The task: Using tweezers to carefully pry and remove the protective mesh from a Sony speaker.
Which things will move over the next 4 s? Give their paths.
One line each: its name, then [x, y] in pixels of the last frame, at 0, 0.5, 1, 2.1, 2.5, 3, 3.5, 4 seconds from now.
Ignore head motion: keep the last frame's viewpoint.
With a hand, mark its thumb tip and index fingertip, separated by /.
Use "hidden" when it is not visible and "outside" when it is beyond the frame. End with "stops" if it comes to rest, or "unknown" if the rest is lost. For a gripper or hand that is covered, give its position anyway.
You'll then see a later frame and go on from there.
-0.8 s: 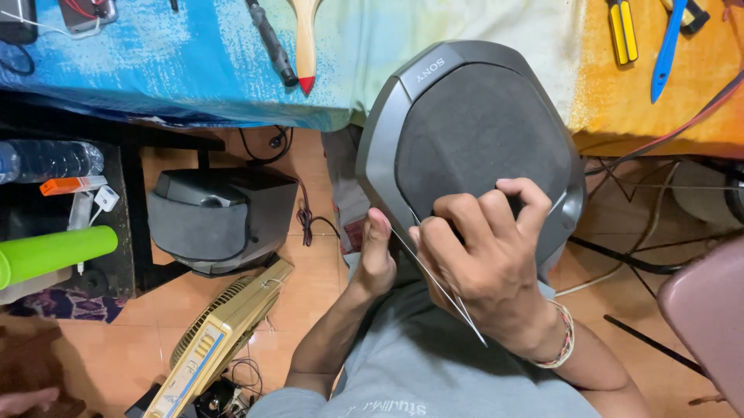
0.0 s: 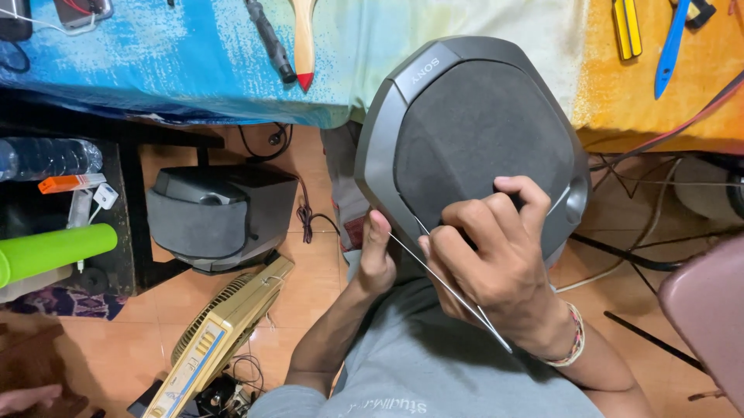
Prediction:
metal tweezers: [453, 290] [459, 288] [458, 283] [436, 301] [448, 309] [428, 291] [443, 303] [429, 300]
left hand: [375, 215]/[400, 185] [374, 215]/[397, 184] [374, 182]/[403, 167] [372, 217]/[418, 221] [364, 209]/[404, 206] [356, 212]/[407, 207] [351, 202]/[404, 184] [355, 206]/[416, 184]
right hand: [429, 231]/[453, 257] [428, 233]/[452, 250] [421, 230]/[454, 252] [406, 242]/[425, 252] [416, 250]/[439, 263] [397, 226]/[425, 247] [420, 247]/[435, 255] [404, 236]/[429, 258]

